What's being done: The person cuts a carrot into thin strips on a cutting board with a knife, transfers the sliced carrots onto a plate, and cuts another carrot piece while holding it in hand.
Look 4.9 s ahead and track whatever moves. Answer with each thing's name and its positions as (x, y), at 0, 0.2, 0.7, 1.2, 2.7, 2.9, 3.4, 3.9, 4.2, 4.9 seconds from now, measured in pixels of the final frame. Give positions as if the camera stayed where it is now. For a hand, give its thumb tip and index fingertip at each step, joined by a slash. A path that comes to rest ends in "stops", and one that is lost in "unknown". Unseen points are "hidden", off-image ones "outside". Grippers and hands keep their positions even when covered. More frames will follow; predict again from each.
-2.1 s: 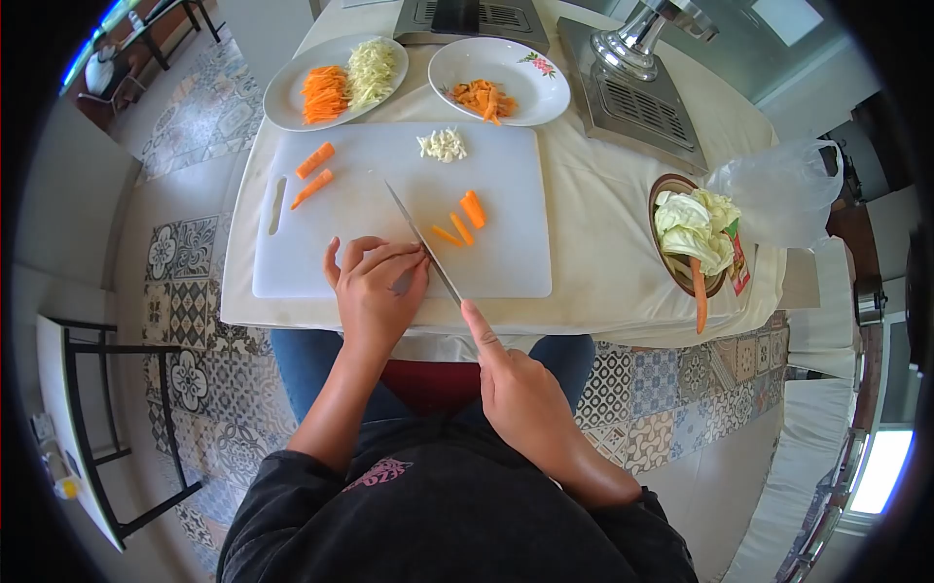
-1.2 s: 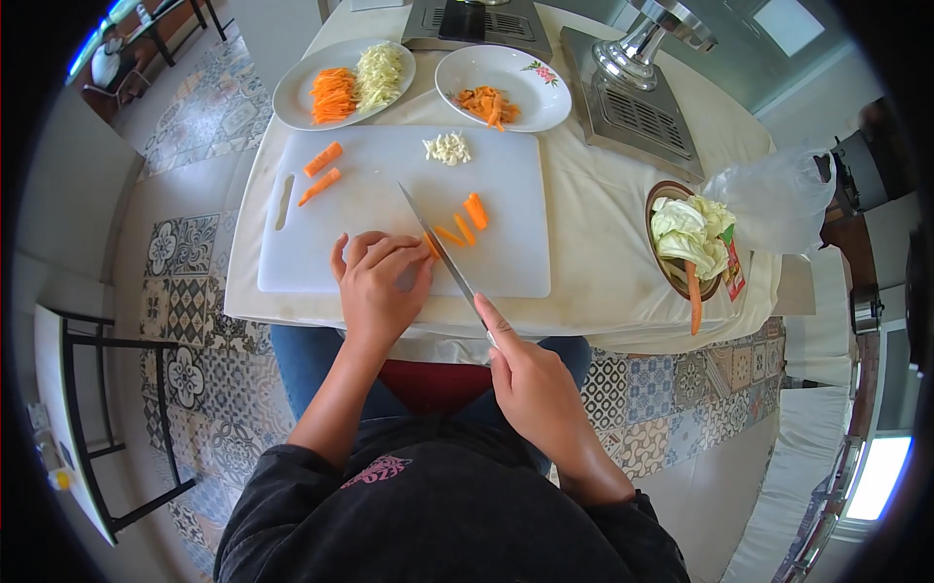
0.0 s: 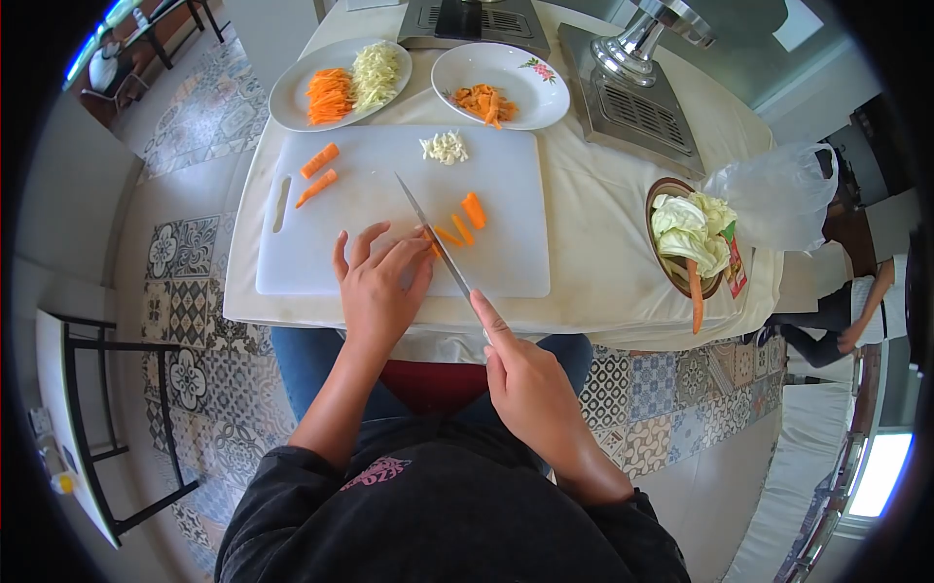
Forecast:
kitchen knife with white handle: (454, 271) (453, 272) (451, 268) (433, 266) (423, 276) (411, 274) (461, 297) (517, 296) (517, 297) (489, 305)
thin carrot slice: (432, 245) (430, 241) (427, 240) (430, 251) (413, 250) (402, 246) (375, 238) (358, 228) stops
thin carrot slice: (448, 236) (448, 236) (448, 236) (448, 236) (448, 236) (448, 236) (448, 236) (448, 236) (449, 237) (421, 254)
left hand: (421, 260)/(424, 243) (423, 259)/(425, 247) (425, 260)/(425, 248) (418, 260)/(414, 257) (396, 252)/(400, 243) (388, 253)/(396, 247) (344, 233)/(329, 216) (365, 230)/(362, 217) (429, 241)/(438, 225) (392, 263)/(402, 254)
right hand: (488, 354)/(483, 288) (488, 354)/(483, 288) (480, 358)/(476, 288) (471, 352)/(447, 285) (465, 339)/(452, 286) (452, 336)/(438, 283) (477, 357)/(475, 297) (534, 370)/(540, 312) (533, 371)/(542, 311) (516, 377)/(513, 319)

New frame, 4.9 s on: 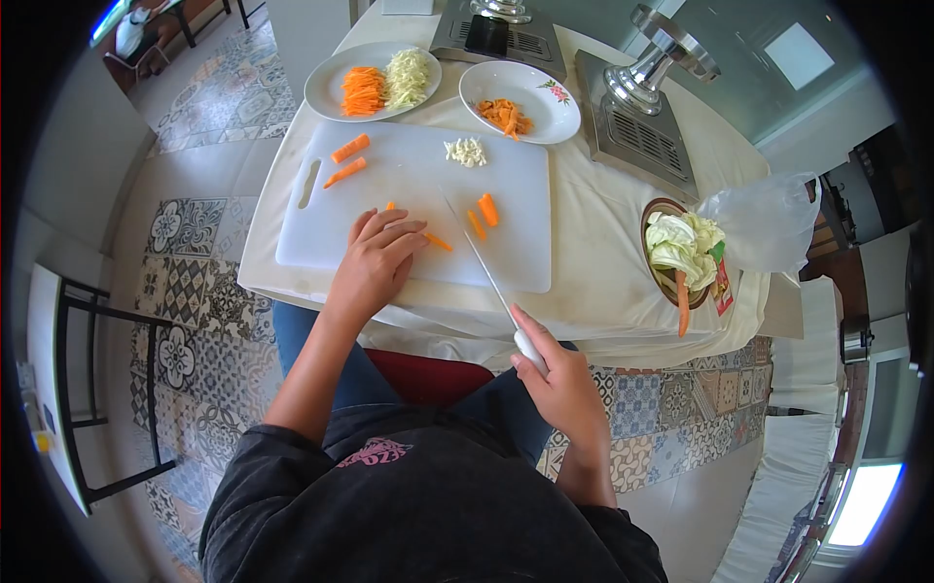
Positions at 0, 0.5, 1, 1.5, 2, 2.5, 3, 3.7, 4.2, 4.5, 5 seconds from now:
kitchen knife with white handle: (498, 290) (479, 288) (470, 281) (454, 259) (467, 269) (460, 266) (478, 285) (500, 343) (463, 315) (473, 312) (482, 321)
thin carrot slice: (438, 242) (440, 241) (438, 240) (437, 242) (440, 244) (447, 234) (437, 236) (429, 232) (395, 207) stops
left hand: (411, 247)/(422, 239) (421, 259)/(431, 245) (421, 260)/(433, 243) (418, 262)/(432, 244) (421, 262)/(433, 245) (416, 248)/(432, 227) (405, 240)/(402, 217) (428, 253)/(421, 241) (384, 224)/(382, 212) (392, 215)/(380, 199) (391, 211)/(383, 195)
right hand: (517, 358)/(519, 304) (506, 358)/(504, 304) (500, 351)/(493, 293) (482, 330)/(474, 275) (491, 326)/(484, 273) (489, 333)/(472, 286) (503, 356)/(500, 303) (535, 395)/(523, 347) (492, 366)/(483, 317) (501, 369)/(492, 315) (516, 383)/(504, 325)

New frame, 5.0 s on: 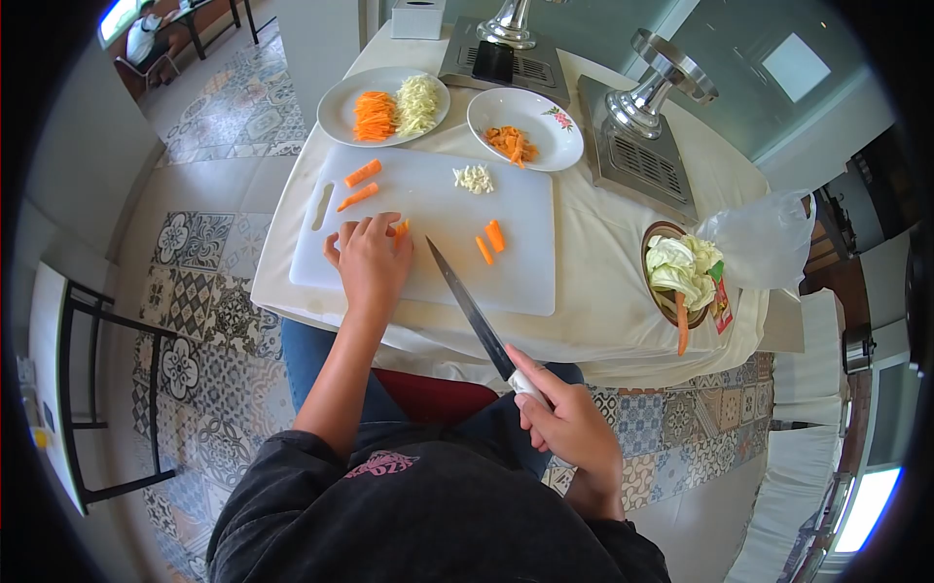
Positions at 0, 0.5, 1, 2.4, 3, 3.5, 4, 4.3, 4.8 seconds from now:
kitchen knife with white handle: (490, 343) (544, 338) (515, 339) (497, 310) (488, 305) (472, 284) (479, 293) (475, 298) (491, 318)
thin carrot slice: (485, 251) (485, 251) (456, 255) (456, 258) (455, 256) (453, 256) (453, 255) (462, 262) (447, 261)
left hand: (402, 236)/(395, 220) (429, 241)/(422, 222) (440, 268)/(441, 256) (454, 275)/(452, 265) (455, 273)/(455, 265) (450, 274)/(453, 267) (446, 271)/(447, 262) (441, 274)/(456, 254) (415, 272)/(419, 231)
right hand: (522, 401)/(510, 346) (563, 402)/(563, 349) (542, 401)/(539, 346) (517, 379)/(517, 326) (512, 370)/(508, 319) (489, 349)/(488, 301) (497, 356)/(494, 304) (493, 359)/(489, 309) (521, 390)/(516, 336)

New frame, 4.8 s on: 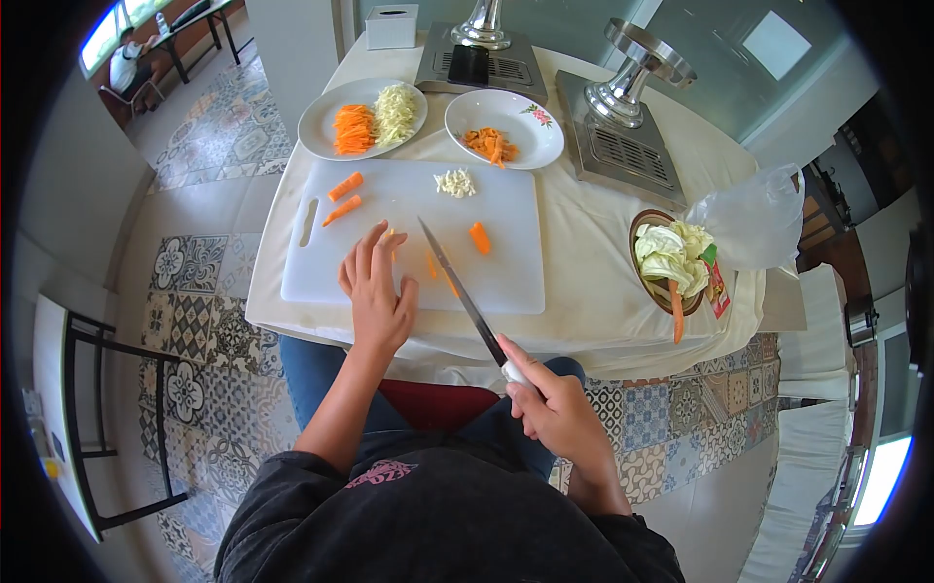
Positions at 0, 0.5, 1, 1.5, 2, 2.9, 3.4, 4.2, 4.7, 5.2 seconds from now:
kitchen knife with white handle: (479, 321) (490, 351) (449, 337) (441, 295) (431, 295) (526, 307) (534, 312) (487, 288) (476, 295) (504, 289)
thin carrot slice: (432, 267) (434, 262) (400, 248) (395, 244) (394, 240) hidden hidden hidden hidden hidden
thick carrot piece: (480, 238) (480, 238) (480, 238) (480, 238) (480, 238) (482, 239) (485, 245) (457, 258) stops
left hand: (402, 280)/(402, 239) (428, 280)/(422, 273) (389, 262)/(396, 251) (403, 258)/(395, 246) (384, 253)/(376, 230) (472, 255)/(473, 221) (466, 250)/(475, 246) (446, 250)/(468, 217) (430, 246)/(466, 237) (438, 250)/(451, 238)
right hand: (514, 390)/(505, 336) (517, 397)/(508, 353) (472, 380)/(465, 333) (461, 339)/(458, 294) (448, 341)/(446, 296) (533, 356)/(538, 311) (536, 363)/(543, 318) (497, 353)/(499, 302) (484, 353)/(489, 302) (507, 353)/(516, 303)

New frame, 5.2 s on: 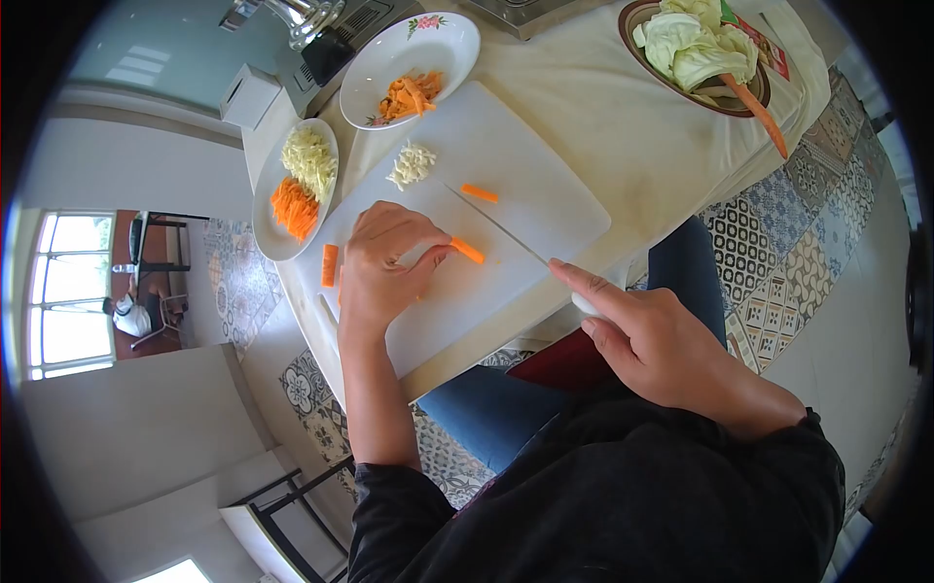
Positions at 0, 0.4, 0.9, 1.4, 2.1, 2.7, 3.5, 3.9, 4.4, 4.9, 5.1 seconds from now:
kitchen knife with white handle: (536, 257) (538, 254) (523, 268) (512, 286) (511, 285) (509, 282) (520, 281) (510, 286) (515, 275) (510, 285) (511, 285)
left hand: (443, 255)/(441, 237) (456, 251)/(464, 238) (443, 258)/(443, 235) (439, 252)/(450, 219) (440, 257)/(463, 213) (439, 259)/(461, 217) (440, 258)/(455, 208) (437, 260)/(455, 210) (446, 259)/(455, 195) (445, 260)/(461, 214) (445, 260)/(460, 215)
right hand: (593, 329)/(561, 261) (596, 327)/(566, 260) (586, 342)/(553, 275) (572, 353)/(534, 286) (570, 361)/(536, 288) (574, 355)/(535, 288) (583, 344)/(548, 281) (571, 351)/(535, 286) (580, 341)/(544, 277) (571, 348)/(534, 282) (572, 347)/(535, 281)

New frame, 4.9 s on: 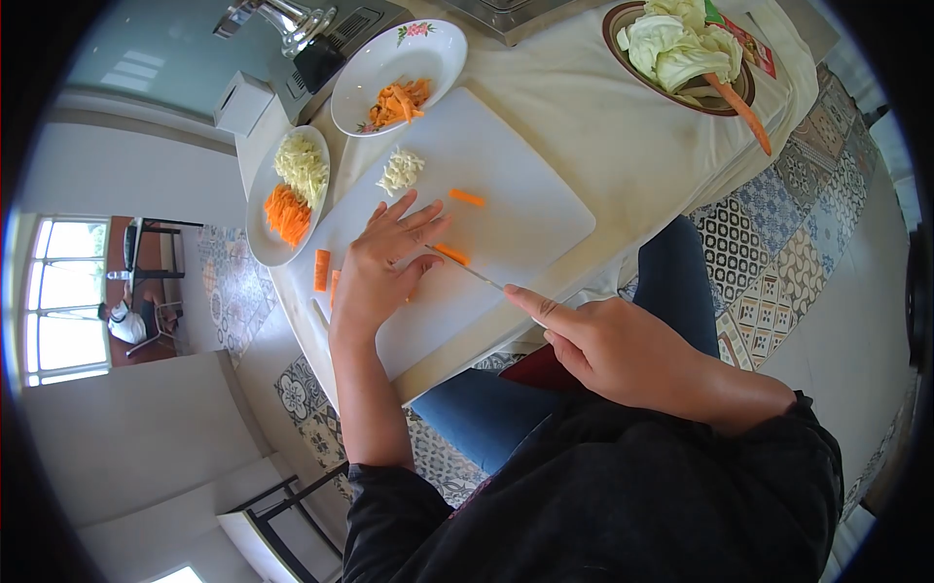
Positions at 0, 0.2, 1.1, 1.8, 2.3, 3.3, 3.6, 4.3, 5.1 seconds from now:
thick carrot piece: (451, 255) (450, 254) (452, 253) (452, 250) (452, 250) (447, 247) (429, 240) (443, 239) (475, 226)
left hand: (434, 263)/(449, 218) (434, 263)/(448, 219) (420, 256)/(445, 220) (427, 250)/(433, 208) (417, 227)/(428, 201) (416, 240)/(425, 215) (394, 220)/(392, 191) (464, 283)/(443, 254) (456, 254)/(450, 226)
right hand: (557, 346)/(519, 282) (558, 346)/(520, 282) (564, 348)/(526, 280) (573, 328)/(527, 282) (559, 334)/(523, 272) (542, 338)/(507, 274) (535, 298)/(506, 253) (545, 328)/(509, 277) (565, 313)/(522, 284)

